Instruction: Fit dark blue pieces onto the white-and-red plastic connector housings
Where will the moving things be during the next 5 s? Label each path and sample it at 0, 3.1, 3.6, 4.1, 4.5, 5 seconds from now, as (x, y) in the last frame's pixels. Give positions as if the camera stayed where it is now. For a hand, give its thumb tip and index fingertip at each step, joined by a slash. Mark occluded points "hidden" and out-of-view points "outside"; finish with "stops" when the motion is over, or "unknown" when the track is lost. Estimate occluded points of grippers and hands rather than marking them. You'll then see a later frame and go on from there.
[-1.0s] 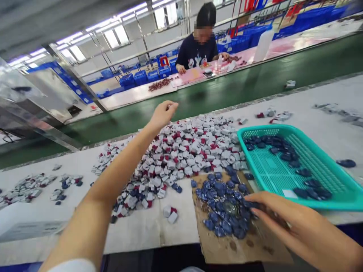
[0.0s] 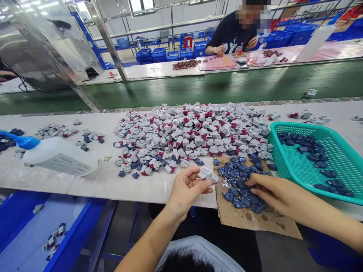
white-and-red connector housing: hidden (192, 190) (198, 183) (201, 184) (210, 164) (212, 173)
dark blue plastic piece: hidden hidden (250, 187) (247, 180) (237, 170) (262, 178)
left hand: (217, 181)/(207, 173) (191, 177)/(195, 187) (201, 179)/(199, 181) (199, 186)/(194, 184) (202, 170)/(194, 167) (213, 175)/(213, 169)

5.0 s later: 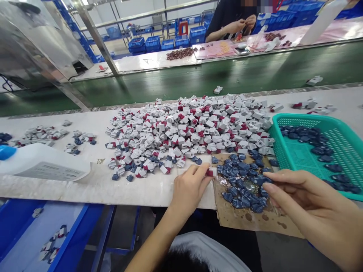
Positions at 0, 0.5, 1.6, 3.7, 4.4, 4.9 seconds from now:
white-and-red connector housing: (210, 172) (203, 180) (203, 186) hidden hidden hidden
white-and-red connector housing: hidden hidden hidden (162, 71) (189, 188) (192, 189)
dark blue plastic piece: (265, 180) (245, 180) (212, 185) hidden hidden hidden
dark blue plastic piece: hidden hidden hidden (296, 165) (257, 179) (251, 181)
left hand: (212, 175)/(211, 167) (212, 184)/(201, 171) (211, 193)/(206, 171) (170, 74)/(165, 76) (199, 186)/(195, 188) (202, 192)/(200, 189)
right hand: (263, 186)/(262, 178) (244, 185)/(243, 178) (215, 188)/(213, 191) (287, 169)/(281, 164) (259, 182)/(259, 186) (252, 183)/(250, 183)

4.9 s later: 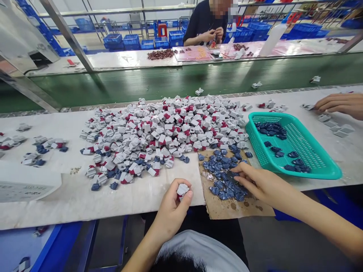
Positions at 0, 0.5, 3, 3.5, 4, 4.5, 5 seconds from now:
white-and-red connector housing: hidden hidden (153, 94) (148, 85) (162, 130) (210, 182) (211, 185)
dark blue plastic piece: hidden hidden hidden hidden hidden (237, 174) (225, 185)
left hand: (192, 191)/(189, 188) (196, 194)/(191, 188) (157, 97)/(154, 93) (153, 88)/(148, 85) (169, 138)/(162, 126) (223, 188)/(209, 181) (228, 196)/(213, 185)

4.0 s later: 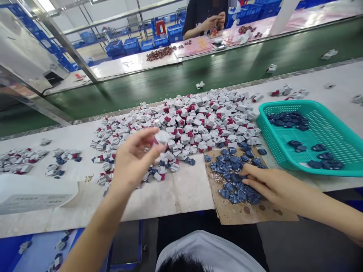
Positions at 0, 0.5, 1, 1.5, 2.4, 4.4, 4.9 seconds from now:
white-and-red connector housing: (161, 138) (217, 187) (217, 192) (217, 194) (215, 197) hidden hidden
dark blue plastic piece: hidden (248, 177) (233, 191) (229, 193) (219, 207) hidden hidden
left hand: (169, 145)/(161, 133) (231, 195)/(217, 186) (236, 205)/(220, 192) (233, 206)/(217, 196) (206, 186)/(217, 187) (139, 102)/(135, 100) (132, 98)/(128, 97)

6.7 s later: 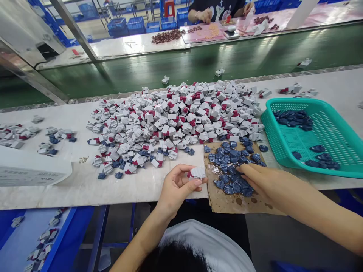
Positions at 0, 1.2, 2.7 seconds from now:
white-and-red connector housing: (197, 173) (217, 186) hidden
left hand: (206, 179)/(195, 172) (235, 201)/(215, 185) (223, 176)/(228, 185)

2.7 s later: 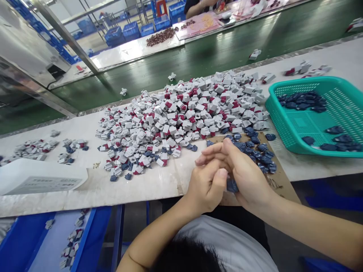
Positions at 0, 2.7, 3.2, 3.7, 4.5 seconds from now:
white-and-red connector housing: hidden (135, 82) (157, 111) (199, 165) (177, 164)
dark blue plastic piece: hidden hidden (281, 98) (267, 160) (250, 160)
left hand: (225, 169)/(232, 178) (140, 78)/(139, 85) (151, 108)/(150, 95) (207, 161)/(204, 157) (186, 165)/(183, 156)

